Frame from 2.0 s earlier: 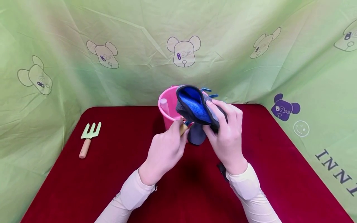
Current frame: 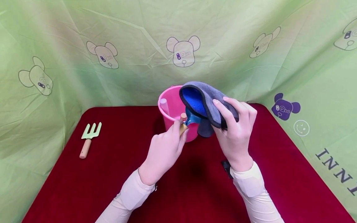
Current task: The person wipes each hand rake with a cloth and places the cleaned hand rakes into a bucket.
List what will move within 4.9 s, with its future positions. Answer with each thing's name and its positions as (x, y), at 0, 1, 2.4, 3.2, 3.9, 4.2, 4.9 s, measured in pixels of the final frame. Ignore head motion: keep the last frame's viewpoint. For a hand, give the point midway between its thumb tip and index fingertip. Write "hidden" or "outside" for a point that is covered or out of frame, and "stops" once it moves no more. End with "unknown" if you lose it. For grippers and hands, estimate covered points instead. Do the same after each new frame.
gray and blue cloth: (206, 107) (186, 119) (191, 118) (193, 117) (197, 115) (198, 114) (204, 112)
blue hand rake with wooden handle: (191, 120) (195, 101) (200, 101) (184, 129) (186, 127) (187, 126) (190, 124)
left hand: (189, 127) (183, 131) (188, 128) stops
right hand: (217, 107) (200, 119) (203, 116) (206, 114) (210, 112) (212, 111) (216, 109)

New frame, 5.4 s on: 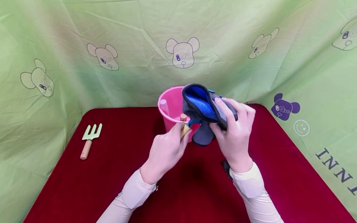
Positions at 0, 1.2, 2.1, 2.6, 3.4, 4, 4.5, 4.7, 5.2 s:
gray and blue cloth: (206, 111) (207, 110) (197, 119) (180, 125) (180, 127) (188, 125) (196, 122) (202, 119) (208, 118)
blue hand rake with wooden handle: (191, 123) (191, 123) (180, 127) (191, 106) (194, 107) (202, 110) (205, 107) (193, 130) (196, 125)
left hand: (190, 130) (189, 130) (184, 127) (183, 135) (188, 138) (188, 140) (194, 133) stops
right hand: (219, 108) (222, 108) (211, 121) (196, 126) (184, 134) (189, 129) (199, 123) (207, 119) (218, 111)

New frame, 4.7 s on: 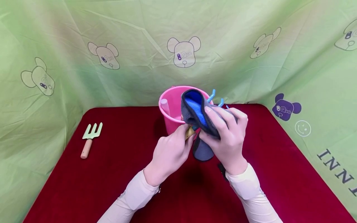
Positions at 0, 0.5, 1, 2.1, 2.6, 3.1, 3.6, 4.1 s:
gray and blue cloth: (202, 119) (209, 118) (222, 110) (234, 104) (235, 104) (235, 104) (233, 105) (232, 106)
blue hand rake with wooden handle: (193, 129) (196, 125) (196, 124) (188, 104) (195, 101) (199, 106) (202, 106) (208, 105)
left hand: (194, 132) (193, 131) (191, 133) (185, 113) (199, 98) (206, 98) (206, 99) (212, 102)
right hand: (207, 119) (218, 111) (235, 102) (250, 97) (251, 97) (250, 96) (247, 97) (245, 97)

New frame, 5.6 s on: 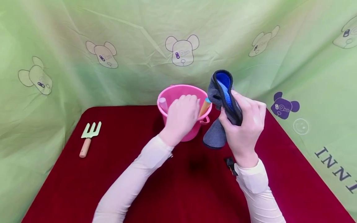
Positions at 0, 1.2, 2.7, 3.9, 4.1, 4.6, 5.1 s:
gray and blue cloth: (223, 107) (219, 108) (218, 108) (200, 123) (191, 123) (186, 114) (197, 111)
green hand fork with wooden handle: (88, 138) (89, 138) (95, 137) (174, 144) (172, 138) (169, 132) (181, 129)
left hand: (199, 104) (92, 147) (95, 144) (178, 156) (177, 147) (177, 138) (188, 136)
right hand: (234, 98) (229, 99) (227, 100) (220, 130) (206, 128) (189, 126) (199, 122)

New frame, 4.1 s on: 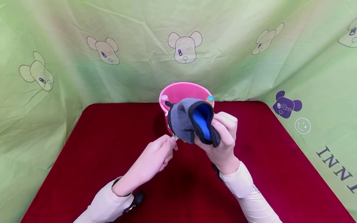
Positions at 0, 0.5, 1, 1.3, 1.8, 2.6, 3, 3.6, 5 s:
gray and blue cloth: (194, 121) (189, 113) (200, 110) (202, 111) (204, 109) (216, 105) (222, 101) (203, 117) (191, 116)
green hand fork with wooden handle: (175, 137) (173, 131) (184, 130) (187, 129) (190, 129) (193, 127) (191, 125) (179, 114) (191, 114)
left hand: (179, 146) (180, 137) (191, 134) (193, 136) (191, 138) (191, 139) (189, 136) (180, 127) (189, 134)
right hand: (209, 127) (192, 124) (203, 120) (206, 119) (208, 117) (218, 112) (226, 107) (212, 127) (201, 120)

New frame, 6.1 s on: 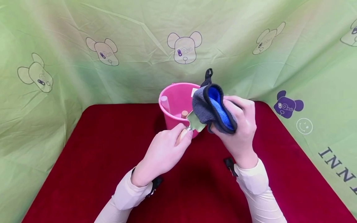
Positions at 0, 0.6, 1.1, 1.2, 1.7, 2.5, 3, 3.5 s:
gray and blue cloth: (213, 107) (219, 104) (226, 107) (224, 108) (197, 121) (194, 118) (195, 117) (198, 115)
green hand fork with wooden handle: (191, 126) (191, 126) (188, 122) (188, 122) (204, 99) (207, 99) stops
right hand: (222, 110) (230, 107) (237, 111) (235, 113) (211, 128) (204, 125) stops

